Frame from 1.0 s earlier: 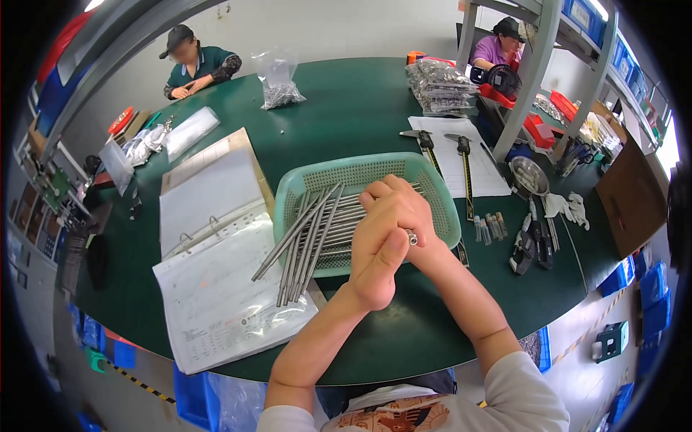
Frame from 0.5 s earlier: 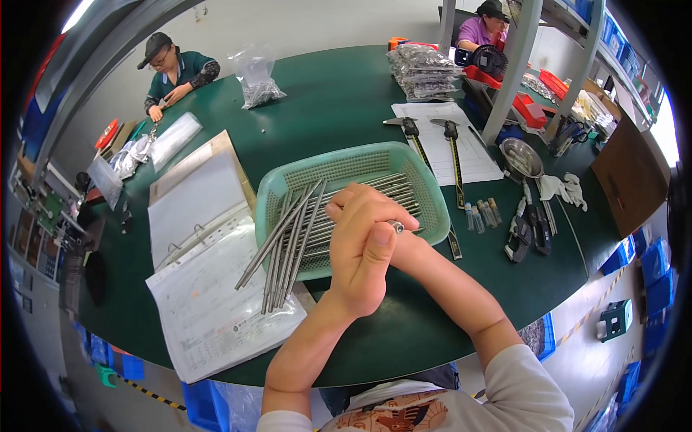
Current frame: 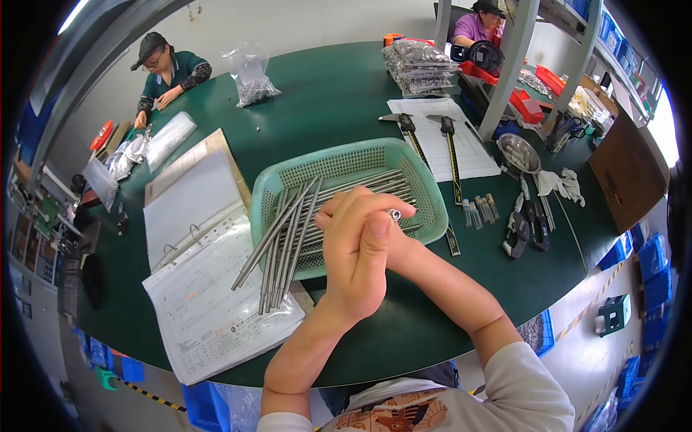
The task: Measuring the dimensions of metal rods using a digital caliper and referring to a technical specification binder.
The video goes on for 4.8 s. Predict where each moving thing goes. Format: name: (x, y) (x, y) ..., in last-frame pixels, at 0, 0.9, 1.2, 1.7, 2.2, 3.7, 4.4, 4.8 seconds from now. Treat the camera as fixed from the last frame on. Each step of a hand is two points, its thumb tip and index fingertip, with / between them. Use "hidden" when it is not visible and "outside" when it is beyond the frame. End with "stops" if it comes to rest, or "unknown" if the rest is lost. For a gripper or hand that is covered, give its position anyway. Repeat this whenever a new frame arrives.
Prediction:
steel rod: (393, 215) (400, 216) (404, 218) (395, 225) (398, 230) (396, 206) (417, 203) (408, 210)
left hand: (381, 217)/(402, 212) (394, 216)/(408, 212) (400, 219)/(412, 213) (421, 232)/(424, 221) (443, 254)/(446, 237) (437, 278)/(428, 260) (410, 289)/(404, 278) (387, 293)/(382, 285)
right hand: (328, 234)/(331, 223) (328, 238)/(331, 224) (324, 240)/(326, 223) (328, 223)/(326, 220) (338, 217)/(336, 215) (355, 188)/(350, 182) (387, 178)/(382, 176) (375, 188)/(371, 186)

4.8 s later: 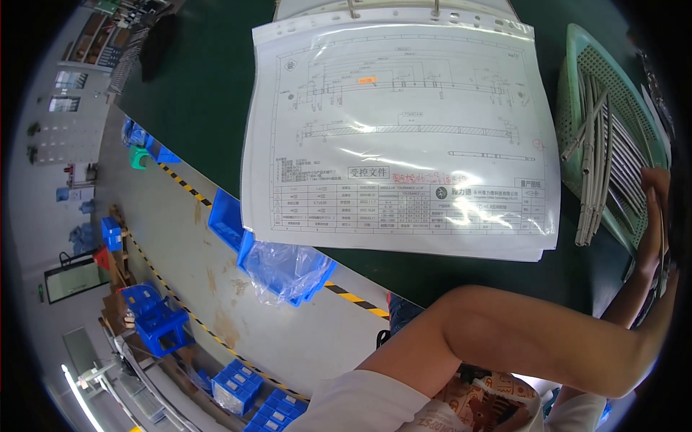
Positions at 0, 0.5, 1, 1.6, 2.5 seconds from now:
steel rod: (662, 246) (664, 220) (630, 303) (545, 303) (541, 291)
left hand: (586, 277)/(585, 261) (580, 267)/(579, 253) (626, 330)/(637, 325) (551, 317)/(566, 311) (551, 308)/(563, 303)
right hand: (651, 183)/(646, 172) (651, 211)/(650, 186) (624, 231)/(646, 215) (640, 325)/(641, 322) (644, 300)/(646, 298)

